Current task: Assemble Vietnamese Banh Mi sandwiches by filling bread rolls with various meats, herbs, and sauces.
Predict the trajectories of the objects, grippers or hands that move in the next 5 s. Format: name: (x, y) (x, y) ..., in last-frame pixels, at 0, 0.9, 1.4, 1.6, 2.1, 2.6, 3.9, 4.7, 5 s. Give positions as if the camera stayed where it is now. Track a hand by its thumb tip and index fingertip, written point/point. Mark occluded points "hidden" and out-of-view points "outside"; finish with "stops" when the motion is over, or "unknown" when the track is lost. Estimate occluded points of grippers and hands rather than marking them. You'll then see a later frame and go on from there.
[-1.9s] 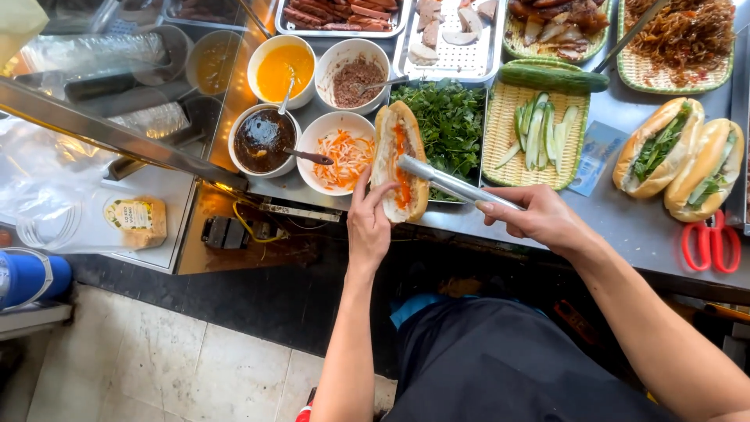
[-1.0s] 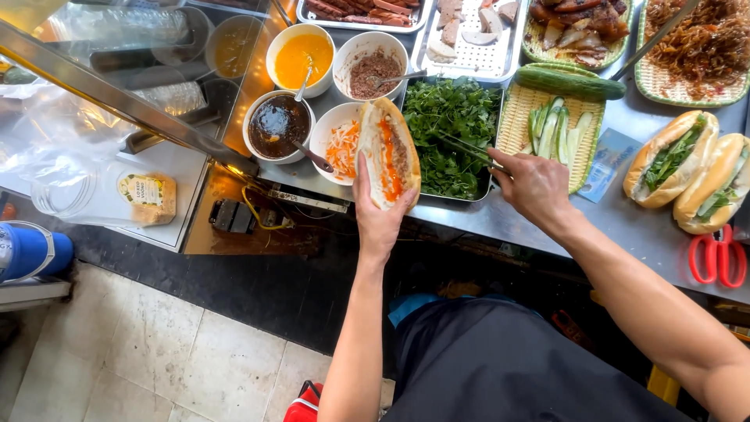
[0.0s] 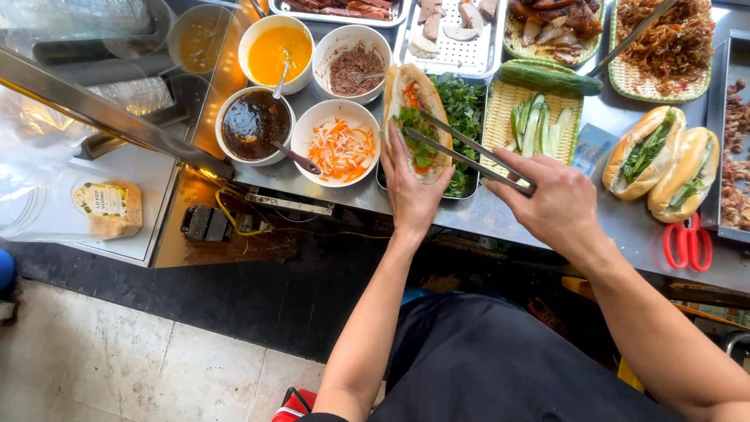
split bread roll: (416, 124) (400, 146) (431, 137) (436, 135) (447, 128) (513, 115) (383, 44) (360, 31) (377, 21)
metal tongs: (471, 152) (511, 143) (483, 150) (490, 166) (557, 148) (546, 181) (491, 4) (457, 18) outside
bunch of cilantro: (416, 132) (401, 147) (430, 144) (436, 139) (447, 129) (512, 112) (381, 48) (360, 39) (376, 28)
cucumber strip: hidden hidden hidden hidden hidden (519, 110) (385, 52) (363, 45) (380, 35)
pale pork roll slice: hidden hidden hidden hidden hidden hidden outside (352, 8) outside
left hand: (452, 168)/(388, 118) (429, 194)/(378, 145) (468, 193)/(401, 139) (475, 190)/(407, 133) (479, 182)/(423, 118) (533, 185)/(493, 111) (414, 94)/(357, 33) (396, 72)/(335, 25) (409, 67)/(351, 14)
right hand: (491, 185)/(494, 153) (529, 171)/(534, 144) (500, 178)/(504, 150) (506, 198)/(514, 164) (561, 174)/(572, 155) (544, 216)/(565, 191) (493, 29)/(504, 16) (472, 38)/(474, 23) (476, 20)/(478, 4)

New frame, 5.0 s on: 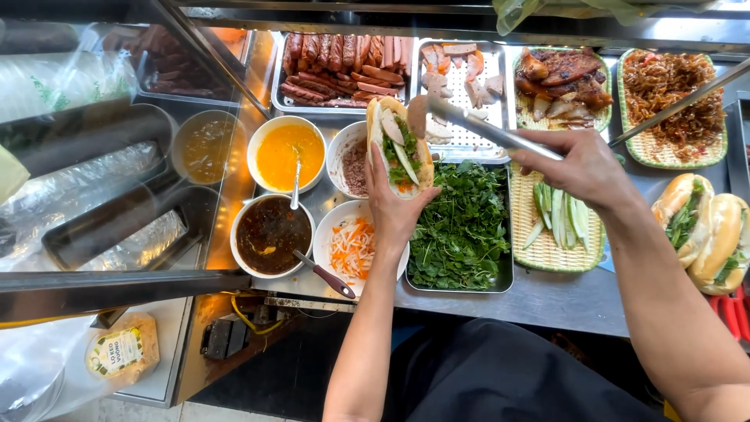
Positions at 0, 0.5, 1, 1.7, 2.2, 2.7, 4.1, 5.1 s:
split bread roll: (400, 148) (390, 154) (373, 145) (312, 165) (345, 153) (434, 160) (554, 161) outside
metal tongs: (492, 131) (490, 83) (452, 152) (398, 95) (417, 143) (567, 142) (617, 220) outside
pale pork roll slice: (391, 127) (382, 131) (361, 123) (295, 142) (333, 126) (425, 129) hidden hidden
brownish pork roll slice: (417, 116) (389, 162) (375, 150) (315, 169) (346, 154) (430, 161) hidden hidden
orange-edged ham slice: hidden (468, 67) (383, 141) (319, 187) (348, 179) (433, 186) (543, 188) hidden
sausage strip: hidden hidden hidden hidden (360, 147) (445, 154) hidden hidden
left hand: (437, 191)/(371, 144) (436, 196)/(361, 148) (417, 182)/(345, 141) (362, 198)/(283, 164) (385, 204)/(313, 155) (477, 216)/(406, 155) (568, 225)/(527, 152) outside
right hand: (516, 158)/(512, 135) (499, 99)/(506, 82) (480, 169)/(479, 154) (418, 110)/(411, 90) (443, 165)/(442, 143) (575, 172)/(590, 146) (643, 264)/(654, 235) outside

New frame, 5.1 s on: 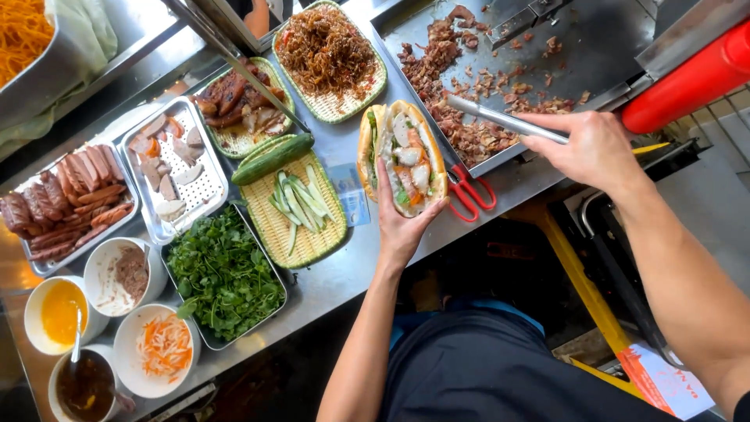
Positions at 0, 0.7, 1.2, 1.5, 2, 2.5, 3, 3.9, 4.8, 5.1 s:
split bread roll: (411, 158) (412, 148) (412, 154) (308, 223) outside outside outside outside outside outside
metal tongs: (506, 121) (511, 102) (467, 128) (373, 181) outside outside outside outside outside outside
left hand: (445, 203)/(380, 158) (452, 190)/(381, 153) (455, 202)/(379, 163) (364, 262)/(280, 233) outside outside outside outside outside outside
right hand: (532, 143)/(524, 115) (531, 121)/(534, 96) (499, 147)/(495, 113) (411, 200)/(393, 161) outside outside outside outside/(1, 397) outside outside

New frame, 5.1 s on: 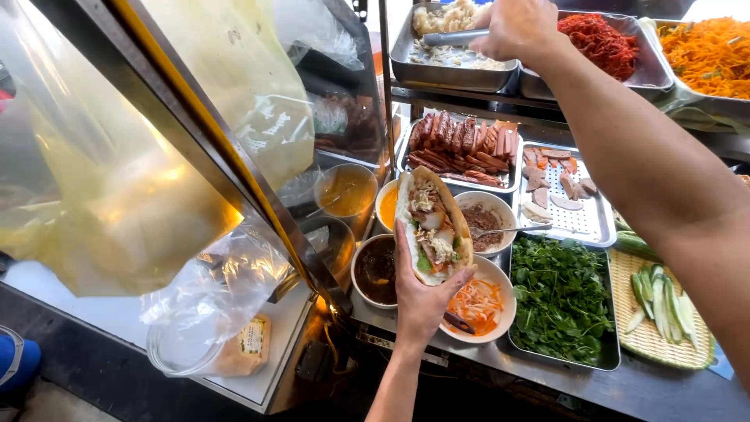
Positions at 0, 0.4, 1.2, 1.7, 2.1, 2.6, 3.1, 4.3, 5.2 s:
split bread roll: (432, 226) (429, 198) (413, 321) (402, 348) (407, 334) (437, 342) (433, 339) (365, 382) (364, 328)
metal tongs: (459, 38) (565, 70) (500, 313) (515, 322) (557, 336) (513, 337) (504, 351) (573, 336) (573, 336)
sauce ladle with brown handle: (448, 316) (448, 316) (448, 316) (448, 316) (448, 316) hidden hidden (414, 294) (465, 263)
clump of pale meat floss: (434, 232) (430, 202) (416, 327) (405, 352) (408, 332) (442, 356) hidden hidden hidden
bunch of pickled carrot and daikon: hidden hidden hidden (459, 317) (462, 308) (428, 328) (429, 344) (362, 374) (362, 323)
left hand: (472, 273)/(398, 219) (468, 242)/(400, 192) (462, 364)/(381, 330) (447, 395)/(371, 350) (446, 382)/(376, 333) (480, 403)/(403, 342) (477, 394)/(398, 339) outside/(332, 385) (407, 366)/(333, 326)
right hand: (471, 46)/(478, 26) (557, 94)/(560, 81) (542, 346)/(535, 314) (547, 366)/(543, 338) outside/(578, 377) (526, 412)/(533, 372) outside/(523, 389) (419, 307)/(424, 296) (511, 280)/(510, 274)

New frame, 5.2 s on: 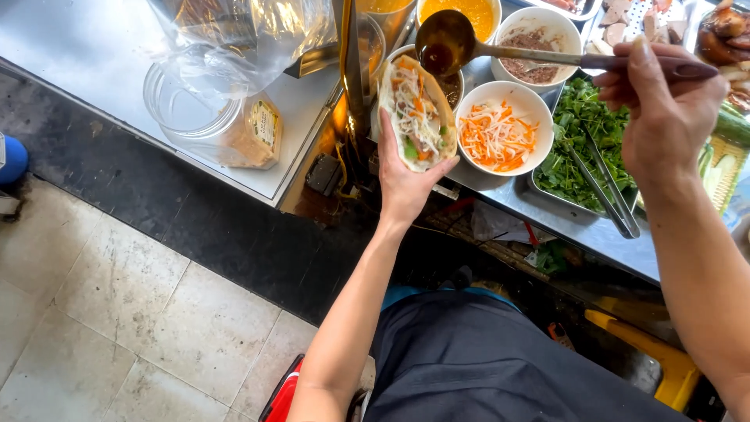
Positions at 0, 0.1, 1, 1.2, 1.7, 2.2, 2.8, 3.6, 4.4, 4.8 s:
split bread roll: (416, 114) (423, 99) (410, 127) (417, 128) (439, 157) (621, 144) (655, 161) (636, 141) (672, 174) outside
metal tongs: (600, 182) (600, 182) (600, 182) (600, 182) (600, 182) (600, 182) (593, 182) (665, 185) (650, 196) (633, 183)
sauce ladle with brown handle: (551, 56) (559, 78) (555, 110) (564, 102) (477, 140) (506, 107) stops
bunch of pickled carrot and daikon: (415, 108) (421, 99) (409, 119) (413, 121) (437, 150) (638, 138) (658, 157) hidden (679, 169) hidden
left hand: (455, 163)/(382, 107) (464, 147)/(387, 92) (450, 189)/(371, 119) (455, 189)/(377, 121) (470, 218)/(398, 146) (592, 158)/(547, 111) (645, 138)/(655, 125) (639, 109)/(631, 118) (686, 150)/(669, 154) outside
right hand: (634, 53)/(629, 50) (648, 74)/(637, 74) (657, 172)/(655, 149) (647, 138)/(636, 125) (486, 149)/(489, 138) (647, 180)/(637, 152) (608, 208)/(629, 210) (686, 231)/(704, 207) (639, 220)/(655, 206) outside

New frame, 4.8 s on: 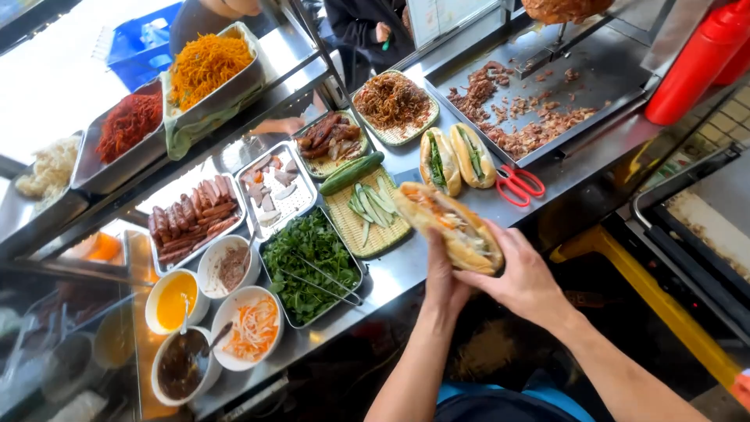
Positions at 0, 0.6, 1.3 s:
split bread roll: (448, 229) (563, 168) (570, 155)
left hand: (425, 228)/(448, 213) (536, 158)/(552, 151) (558, 142)/(553, 139)
right hand: (457, 280)/(479, 217) (602, 202)/(598, 159) (611, 188)/(601, 145)

